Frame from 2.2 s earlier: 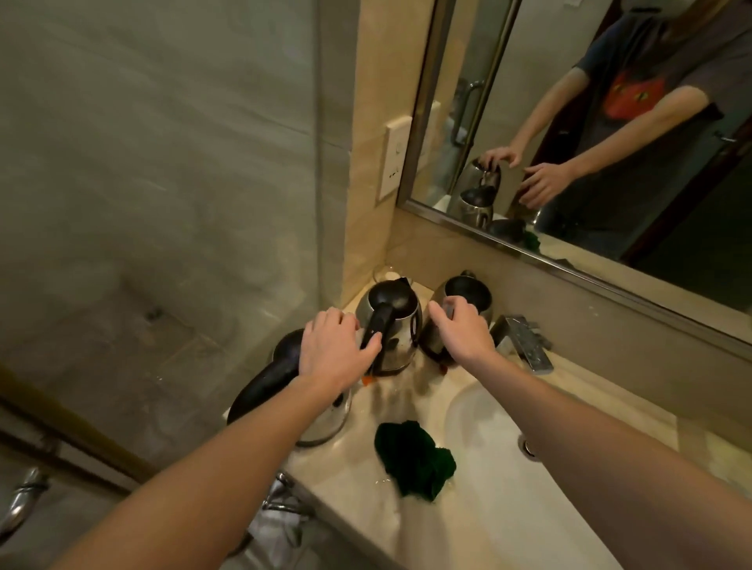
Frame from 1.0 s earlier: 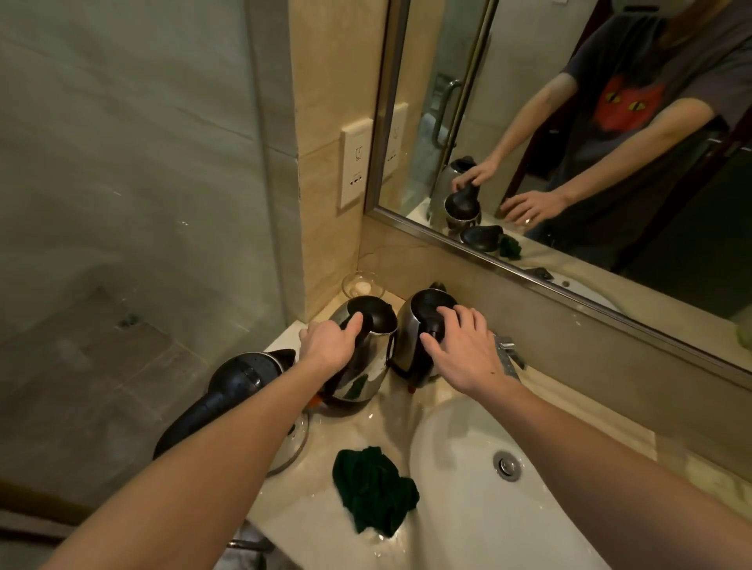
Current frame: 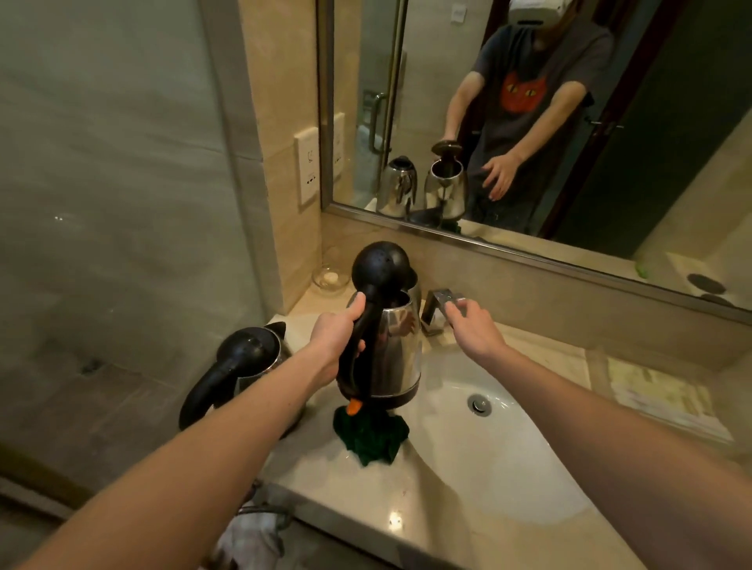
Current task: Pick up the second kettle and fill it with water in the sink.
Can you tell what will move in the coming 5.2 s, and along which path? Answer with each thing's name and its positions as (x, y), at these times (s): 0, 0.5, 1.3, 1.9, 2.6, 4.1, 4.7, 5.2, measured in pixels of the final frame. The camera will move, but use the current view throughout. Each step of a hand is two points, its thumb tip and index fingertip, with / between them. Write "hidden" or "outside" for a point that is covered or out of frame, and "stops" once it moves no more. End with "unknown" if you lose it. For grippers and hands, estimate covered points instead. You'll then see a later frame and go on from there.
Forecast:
shiny steel electric kettle with black handle: (383, 344) (452, 380) (483, 388) (469, 374) (470, 374) (465, 375) (458, 381) (460, 380)
left hand: (364, 295)/(373, 320) (445, 348)/(431, 357) (453, 360)/(439, 368) (443, 359)/(433, 366) (449, 361)/(435, 367) (445, 362)/(433, 368) (436, 370)/(426, 373) (439, 365)/(421, 361)
right hand: (448, 301)/(456, 305) (507, 303)/(492, 325) (494, 313)/(479, 330) (475, 300)/(460, 313) (481, 301)/(466, 314) (478, 299)/(464, 310) (473, 315)/(456, 329) (475, 323)/(465, 336)

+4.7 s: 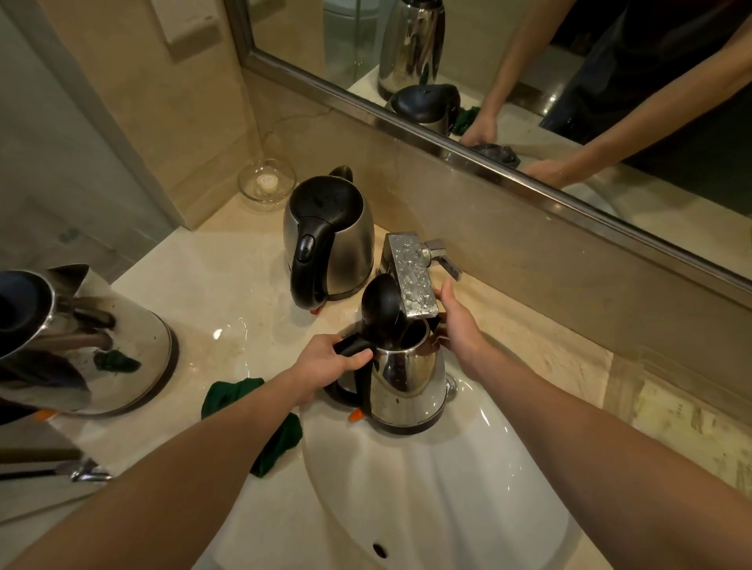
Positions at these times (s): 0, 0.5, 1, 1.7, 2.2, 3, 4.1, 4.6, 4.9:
left hand: (371, 353)/(361, 351) (376, 348)/(359, 331) (377, 346)/(355, 331) (376, 343)/(354, 338) (376, 344)/(356, 333) (374, 342)/(347, 336) stops
right hand: (448, 283)/(423, 295) (451, 294)/(437, 306) (458, 299)/(460, 313) (446, 292)/(473, 324) (449, 292)/(477, 320) stops

